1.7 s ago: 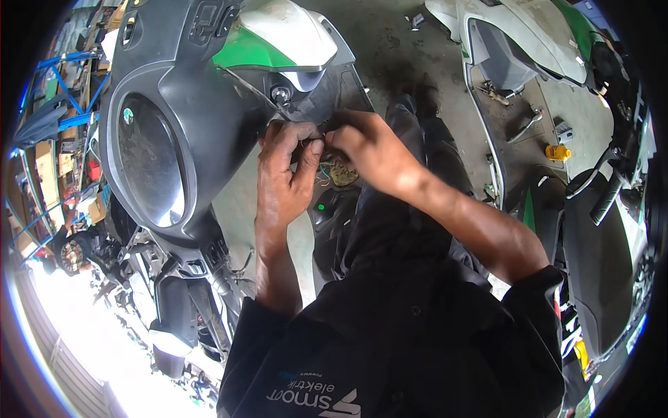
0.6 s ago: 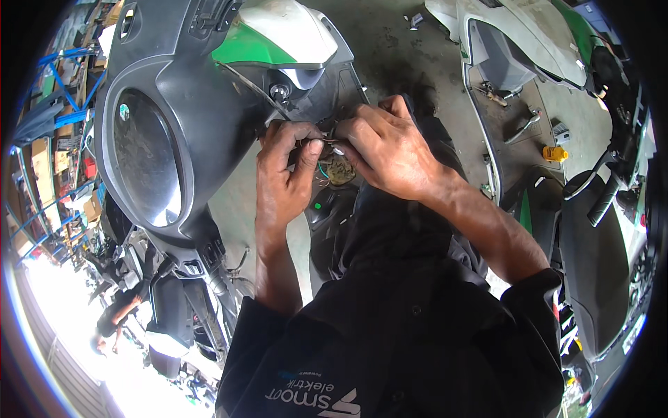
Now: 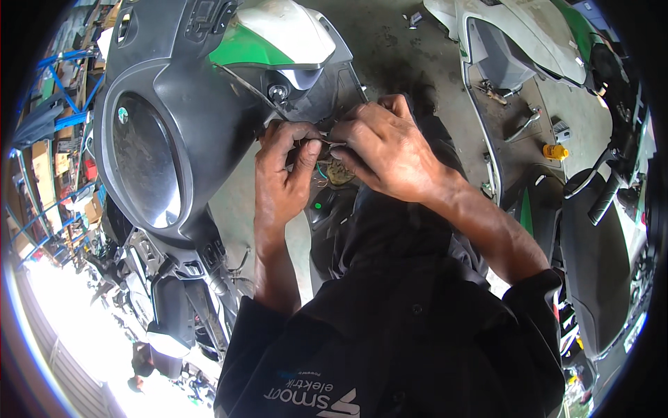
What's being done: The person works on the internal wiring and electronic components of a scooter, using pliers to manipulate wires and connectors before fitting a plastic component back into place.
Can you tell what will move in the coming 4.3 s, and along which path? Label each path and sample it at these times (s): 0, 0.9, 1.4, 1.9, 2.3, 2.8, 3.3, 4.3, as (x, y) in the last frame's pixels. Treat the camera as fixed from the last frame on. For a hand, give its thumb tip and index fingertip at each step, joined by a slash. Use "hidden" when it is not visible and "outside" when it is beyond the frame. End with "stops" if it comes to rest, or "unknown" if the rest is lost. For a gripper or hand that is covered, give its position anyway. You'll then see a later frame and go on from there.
right hand: (340, 155)/(348, 135) (333, 150)/(335, 139) (345, 149)/(337, 130) (335, 134)/(334, 136) (332, 157)/(328, 139) (335, 133)/(336, 126) (332, 133)/(331, 148) (333, 144)/(327, 123)

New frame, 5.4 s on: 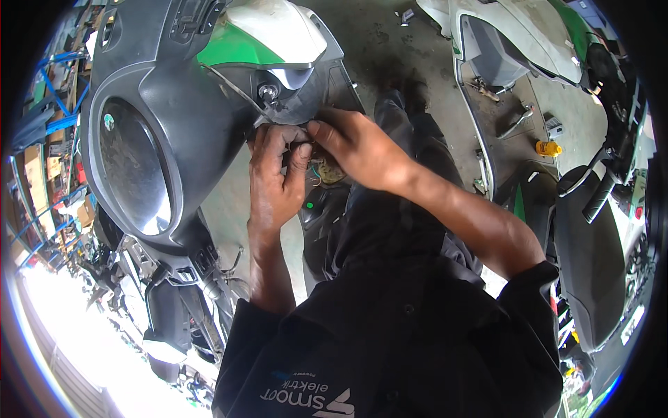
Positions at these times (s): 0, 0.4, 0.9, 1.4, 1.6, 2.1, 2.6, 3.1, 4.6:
thin sheathed electrical cable: (266, 115) (263, 117) (266, 114) (265, 116) (264, 113) (268, 80) (268, 80) (268, 80) (285, 104)
green-handled cutting pliers: hidden hidden hidden hidden hidden (337, 97) (337, 97) (337, 97) (380, 175)
black electrical tape roll: hidden hidden hidden hidden hidden (337, 110) (325, 141) (324, 165) (320, 137)
left hand: (307, 144)/(301, 139) (304, 145)/(301, 144) (308, 140)/(305, 138) (305, 142)/(302, 139) (306, 136)/(301, 132) (303, 143)/(291, 128) (340, 156)/(331, 147) (336, 155)/(340, 144) (299, 123)/(312, 115)
right hand: (312, 131)/(312, 143) (325, 146)/(317, 128) (324, 134)/(321, 143) (314, 141)/(321, 135) (312, 120)/(310, 139) (418, 127)/(407, 134) (442, 142)/(434, 150) (377, 120)/(367, 130) (383, 157)/(354, 162)

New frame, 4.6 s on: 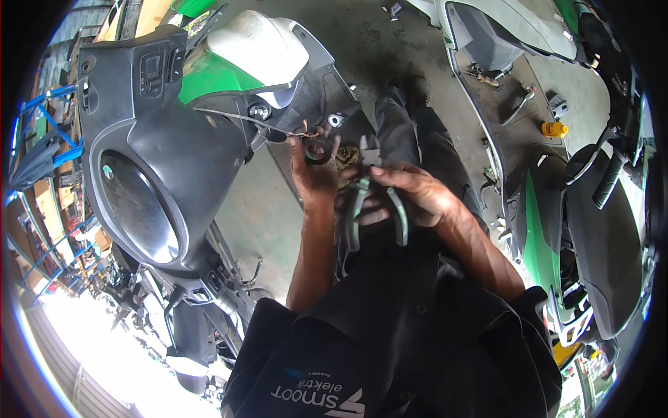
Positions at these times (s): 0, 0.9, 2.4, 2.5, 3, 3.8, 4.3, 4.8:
thin sheathed electrical cable: (271, 126) (269, 128) (254, 136) stops
green-handled cutting pliers: (374, 186) (324, 184) (333, 187) (332, 188) (332, 190) (365, 170) (325, 199) (328, 197)
left hand: (293, 138)/(306, 129) (295, 153)/(314, 140) (305, 147)/(311, 148) (308, 150)/(312, 146) (309, 148)/(313, 146) (301, 151)/(306, 147) (300, 152)/(308, 152) (297, 159)/(305, 147)
right hand: (375, 168)/(348, 174) (320, 152)/(304, 170) (334, 150)/(313, 175) (335, 149)/(312, 176) (328, 150)/(306, 176) (363, 146)/(346, 150) (323, 165)/(309, 180) (321, 164)/(306, 187)

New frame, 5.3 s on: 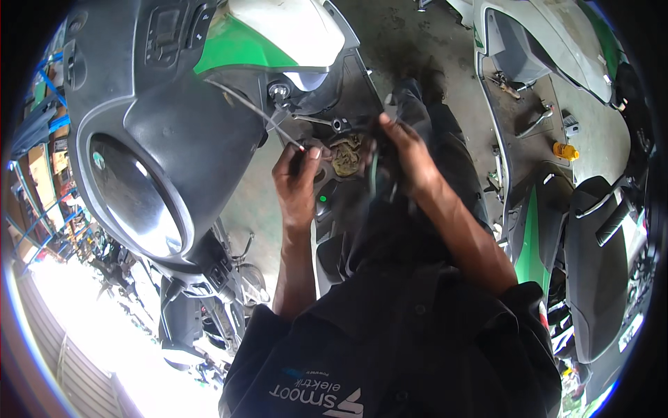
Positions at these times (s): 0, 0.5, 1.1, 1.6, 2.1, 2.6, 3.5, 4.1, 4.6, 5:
thin sheathed electrical cable: (276, 125) (259, 138) (272, 128) (278, 125) (283, 127) (280, 129) (279, 132) (280, 124) (273, 122) (270, 123)
green-handled cutting pliers: (384, 152) (355, 140) (343, 134) hidden hidden hidden hidden hidden hidden hidden
black electrical tape roll: (319, 173) (301, 183) (317, 193) (324, 192) (329, 194) (330, 195) (328, 203) (336, 191) (308, 192) (288, 185)
left hand: (315, 149)/(319, 147) (302, 167)/(306, 168) (283, 177)/(314, 168) (280, 177)/(319, 162) (304, 168)/(315, 159) (309, 163)/(318, 161) (317, 174)/(323, 165) (309, 162)/(318, 154) (324, 187)/(323, 172) (319, 187)/(314, 171)
right hand: (383, 119)/(371, 129) (354, 122)/(356, 117) (337, 193)/(349, 167) (342, 197)/(352, 169) (343, 189)/(335, 174) (345, 185)/(344, 160) (339, 163)/(351, 146) (338, 221)/(341, 184) (323, 224)/(320, 194) (344, 151)/(346, 129)

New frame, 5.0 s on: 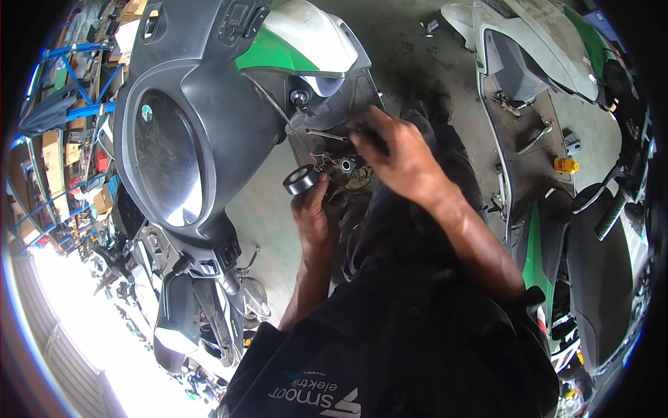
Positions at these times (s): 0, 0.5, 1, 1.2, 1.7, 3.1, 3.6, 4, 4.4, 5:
thin sheathed electrical cable: (289, 124) (292, 136) (290, 133) (292, 134) (294, 133) (279, 132) (271, 115) (287, 138) (284, 135) (277, 148)
black electrical tape roll: (302, 181) (341, 162) (342, 162) (342, 162) (342, 165) (267, 209) (306, 188) (331, 175) (333, 173) (295, 215)
left hand: (330, 184)/(326, 171) (317, 176)/(334, 175) (313, 165)/(325, 175) (316, 168)/(324, 177) (319, 173)/(323, 173) (321, 209)/(314, 197) (311, 194)/(316, 190) (310, 186)/(318, 189) (309, 176)/(309, 177) (305, 215)/(298, 201)
right hand: (353, 146)/(355, 128) (346, 177)/(329, 156) (341, 171)/(338, 163) (342, 171)/(340, 160) (349, 171)/(349, 160) (286, 208)/(287, 201) (286, 157)/(294, 145) (333, 191)/(319, 169) (338, 187)/(333, 163) (328, 232)/(310, 208)

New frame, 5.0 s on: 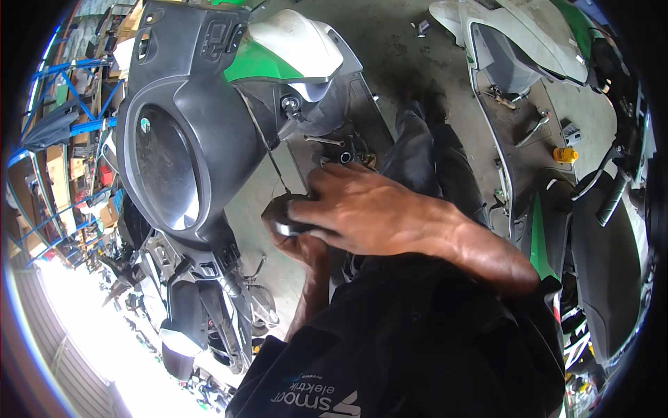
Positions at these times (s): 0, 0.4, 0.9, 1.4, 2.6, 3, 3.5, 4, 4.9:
thin sheathed electrical cable: (268, 153) (268, 138) (269, 146) (275, 142) stops
black electrical tape roll: (286, 215) (293, 196) (299, 179) (327, 180) (283, 190) (294, 183) (316, 174) (318, 178) (321, 186)
left hand: (297, 216)/(291, 203) (297, 212)/(293, 204) (288, 189)/(286, 185) (299, 176)/(304, 178) (312, 204)/(292, 195) (306, 197)/(300, 187) (296, 185)/(293, 178) (294, 178)/(301, 174) (297, 176)/(302, 170)
right hand: (319, 231)/(300, 208) (273, 210)/(270, 203) (320, 190)/(308, 164) (334, 193)/(331, 169) (298, 211)/(290, 198) (300, 178)/(290, 168) (294, 128)/(291, 132) (317, 192)/(317, 170) (313, 187)/(316, 175)

